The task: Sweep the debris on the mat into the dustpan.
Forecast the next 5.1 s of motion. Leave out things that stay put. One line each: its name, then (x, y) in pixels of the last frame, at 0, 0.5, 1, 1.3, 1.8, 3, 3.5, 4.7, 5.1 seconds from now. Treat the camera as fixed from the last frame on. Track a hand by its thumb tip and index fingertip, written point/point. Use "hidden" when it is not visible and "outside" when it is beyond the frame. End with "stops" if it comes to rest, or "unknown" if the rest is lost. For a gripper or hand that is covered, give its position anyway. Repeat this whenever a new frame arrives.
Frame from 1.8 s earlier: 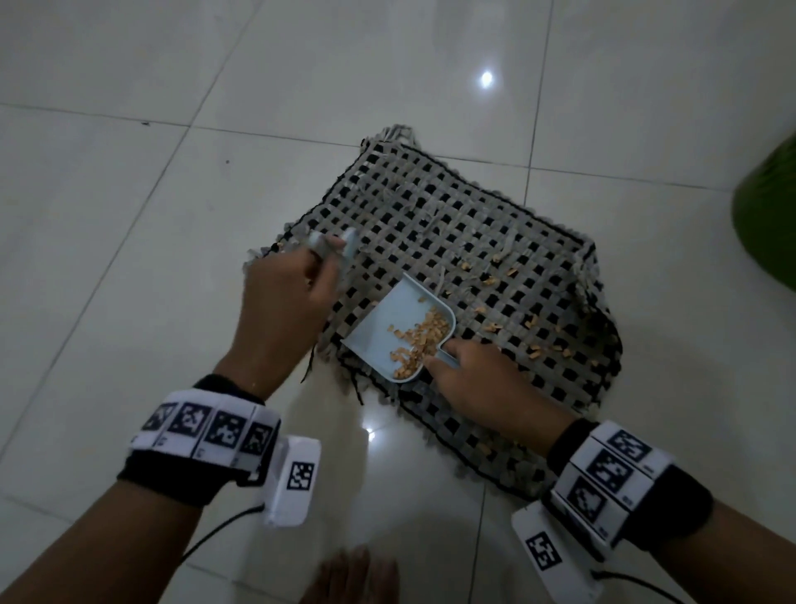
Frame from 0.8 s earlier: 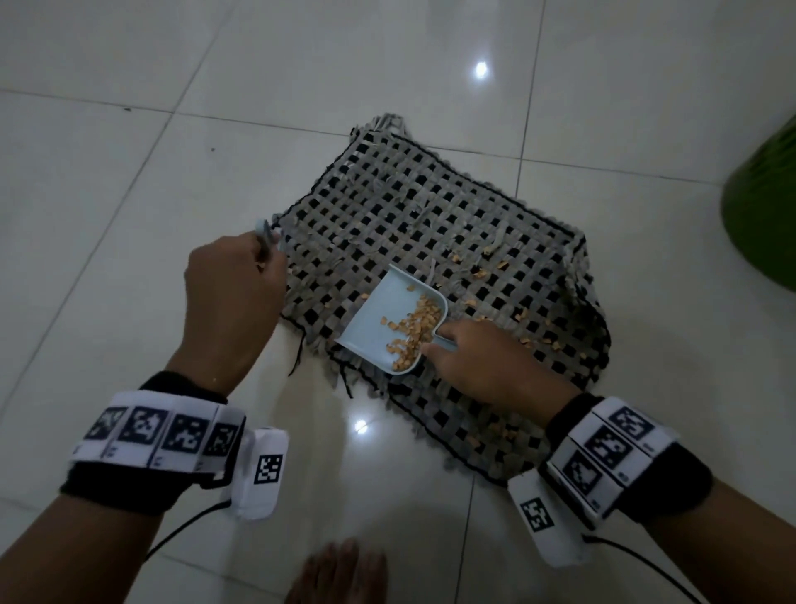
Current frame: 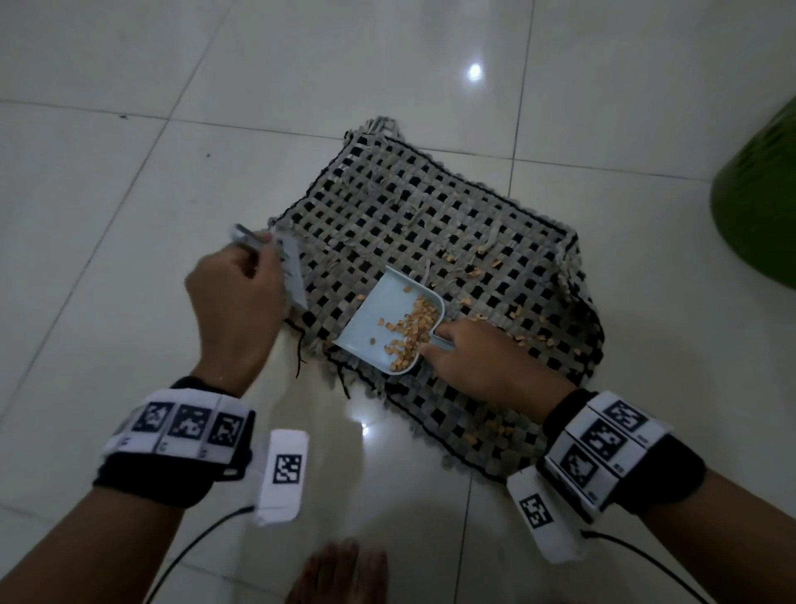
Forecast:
small light blue dustpan: (392, 321) (392, 322) (391, 322) (396, 327) (380, 341) (378, 358) (378, 362) (386, 364) (385, 363)
small light blue hand brush: (279, 259) (259, 249) (284, 244) (344, 276) (339, 222) (362, 298) (353, 272) (369, 314) (358, 314)
left hand: (269, 237)/(286, 248) (255, 226)/(267, 246) (294, 234)/(294, 279) (341, 260)/(353, 261) (331, 221)/(342, 218) (351, 289)/(362, 298) (347, 271)/(359, 275) (364, 311)/(356, 324) (363, 297)/(366, 303)
right hand: (417, 341)/(422, 348) (419, 341)/(423, 346) (419, 341)/(423, 352) (418, 350)/(421, 357) (395, 374)/(394, 398) (372, 397)/(365, 412) (371, 400)/(366, 414) (378, 402)/(372, 415) (381, 403)/(374, 415)

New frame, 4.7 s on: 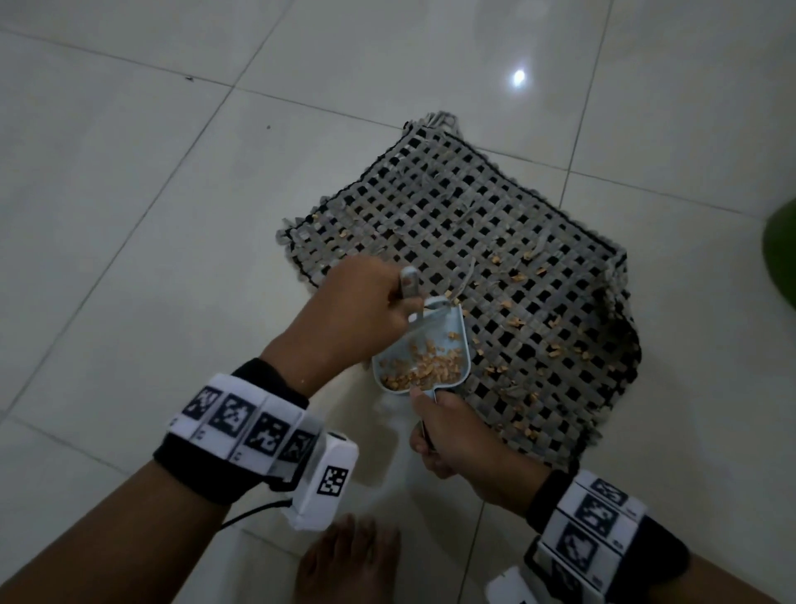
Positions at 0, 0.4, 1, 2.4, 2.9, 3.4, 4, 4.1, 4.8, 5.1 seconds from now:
small light blue dustpan: (423, 352) (422, 351) (376, 287) (372, 273) stops
small light blue hand brush: (418, 301) (408, 300) (301, 212) (271, 176) (285, 204) (337, 240) (332, 230) (324, 226) (313, 217) (322, 216)
left hand: (414, 298)/(403, 309) (415, 284)/(416, 290) (275, 178)/(282, 188) (268, 155)/(261, 187) (282, 168)/(276, 200) (333, 205)/(328, 229) (334, 199)/(323, 230) (318, 191)/(313, 213) (316, 191)/(304, 220) (317, 181)/(315, 199)
right hand: (412, 388)/(403, 399) (414, 388)/(405, 399) (392, 324)/(395, 350) (392, 300)/(399, 326) (393, 299)/(397, 321) (395, 300)/(401, 325) stops

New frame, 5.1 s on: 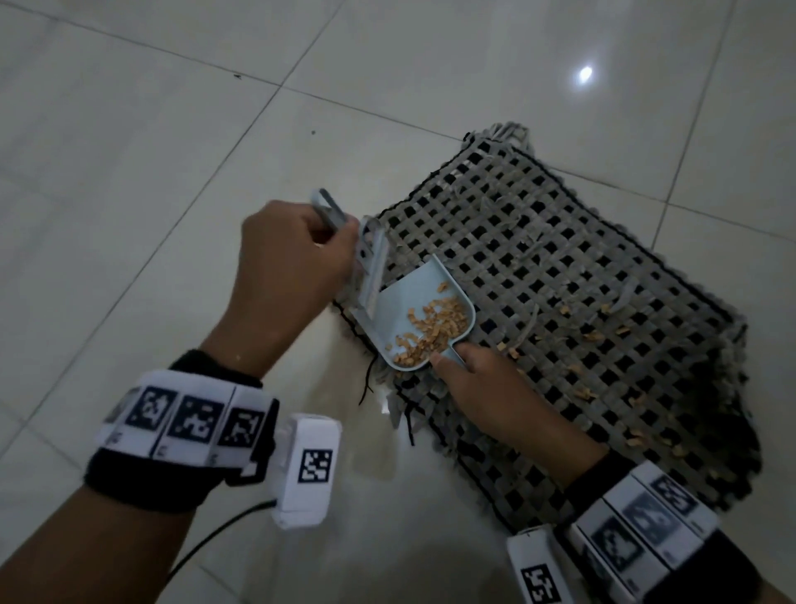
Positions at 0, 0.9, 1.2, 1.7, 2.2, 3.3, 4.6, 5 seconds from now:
small light blue dustpan: (418, 315) (427, 323) (436, 305) (435, 314) (510, 423) (531, 449) stops
small light blue hand brush: (361, 253) (428, 281) (439, 310) (411, 275) (420, 312) (438, 336) (401, 345) (410, 359)
left hand: (358, 213)/(354, 230) (434, 280)/(433, 281) (440, 321)/(452, 308) (407, 274)/(420, 254) (401, 275)/(414, 267) (456, 329)/(445, 369) (403, 318)/(389, 302) (410, 332)/(418, 322)
right hand: (434, 350)/(442, 382) (434, 351)/(449, 384) (434, 352)/(437, 375) (456, 365)/(458, 385) (542, 480)/(521, 483) (568, 504)/(554, 521) (563, 502)/(554, 524) (565, 501)/(550, 518)

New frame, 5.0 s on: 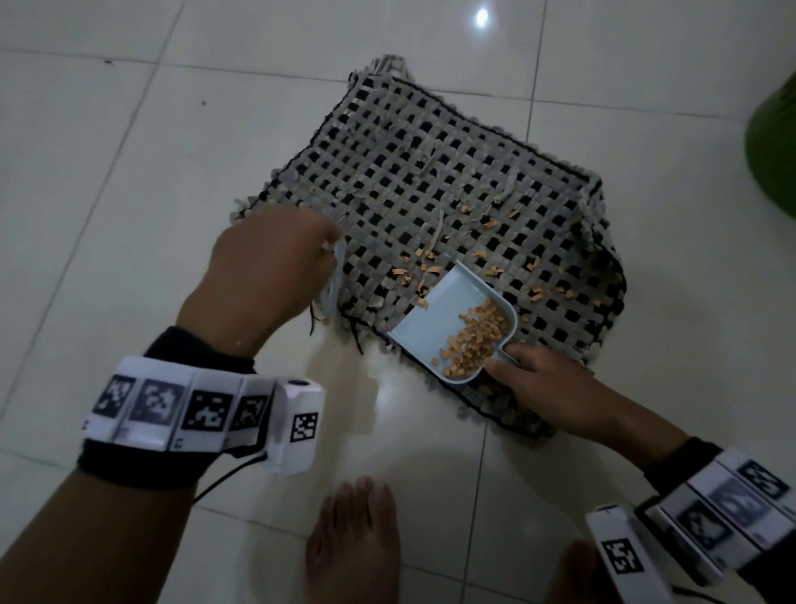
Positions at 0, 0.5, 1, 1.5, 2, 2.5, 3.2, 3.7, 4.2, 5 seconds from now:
small light blue dustpan: (456, 324) (455, 324) (453, 326) (469, 331) (476, 332) (476, 329) (479, 327) (478, 329) (483, 335) (488, 299)
small light blue hand brush: (333, 271) (286, 299) (338, 246) (426, 267) (457, 256) (409, 226) (431, 264) (428, 253) (465, 271) (483, 191)
left hand: (326, 245)/(333, 239) (276, 297)/(275, 268) (329, 234)/(335, 228) (423, 272)/(399, 308) (460, 259)/(443, 292) (406, 223)/(389, 257) (434, 250)/(415, 282) (432, 248)/(413, 283) (470, 263)/(457, 279) (483, 170)/(478, 179)
right hand: (487, 353)/(483, 373) (484, 356)/(485, 379) (484, 357)/(476, 375) (496, 365)/(496, 395) (497, 366)/(504, 399) (502, 366)/(500, 392) (510, 360)/(517, 386) (506, 363)/(516, 392) (499, 375)/(480, 374) (476, 339)/(473, 377)

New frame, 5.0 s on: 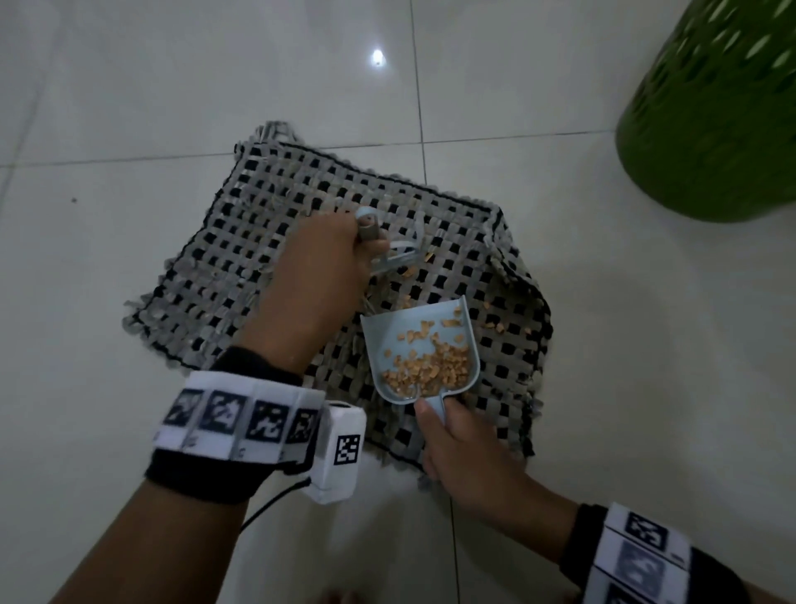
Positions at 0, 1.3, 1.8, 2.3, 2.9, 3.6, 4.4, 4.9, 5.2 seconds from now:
small light blue dustpan: (420, 354) (420, 351) (419, 351) (419, 351) (426, 372) (428, 377) (434, 406) (438, 409) (444, 412)
small light blue hand brush: (387, 248) (409, 226) (409, 234) (399, 253) (401, 307) (398, 289) (348, 275) (357, 293) (402, 315)
left hand: (381, 229)/(380, 235) (409, 196)/(384, 223) (410, 198)/(380, 228) (412, 225)/(385, 245) (400, 286)/(403, 290) (395, 289)/(404, 291) (341, 265)/(343, 264) (362, 292)/(356, 313) (408, 309)/(390, 343)
right hand: (417, 400)/(424, 441) (417, 402)/(431, 440) (417, 402)/(432, 441) (419, 402)/(433, 441) (425, 424)/(437, 467) (424, 422)/(442, 467) (437, 457)/(456, 506) (442, 460)/(464, 505) (445, 465)/(469, 512)

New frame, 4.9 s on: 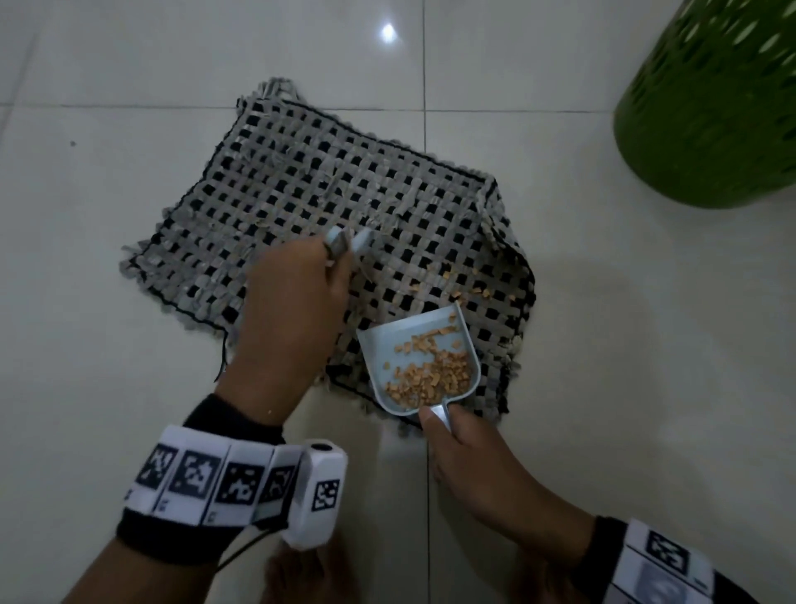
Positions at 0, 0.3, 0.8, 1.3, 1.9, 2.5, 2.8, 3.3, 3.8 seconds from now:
small light blue dustpan: (420, 361) (425, 365) (453, 370) (464, 372) (464, 375) (464, 376) (462, 377) (469, 384) (468, 385)
small light blue hand brush: (350, 244) (391, 267) (425, 272) (455, 263) (454, 251) (428, 269) (454, 267) (488, 288) (476, 292)
left hand: (354, 242)/(347, 265) (397, 261)/(378, 294) (407, 264)/(428, 257) (420, 258)/(445, 252) (427, 251)/(455, 250) (414, 248)/(436, 255) (427, 249)/(452, 262) (442, 280)/(479, 280) (439, 286)/(466, 289)
right hand: (421, 408)/(438, 448) (422, 412)/(442, 456) (457, 417)/(466, 459) (470, 419)/(480, 460) (472, 421)/(479, 462) (474, 422)/(471, 457) (471, 423)/(475, 458) (480, 433)/(488, 473) (480, 436)/(482, 469)

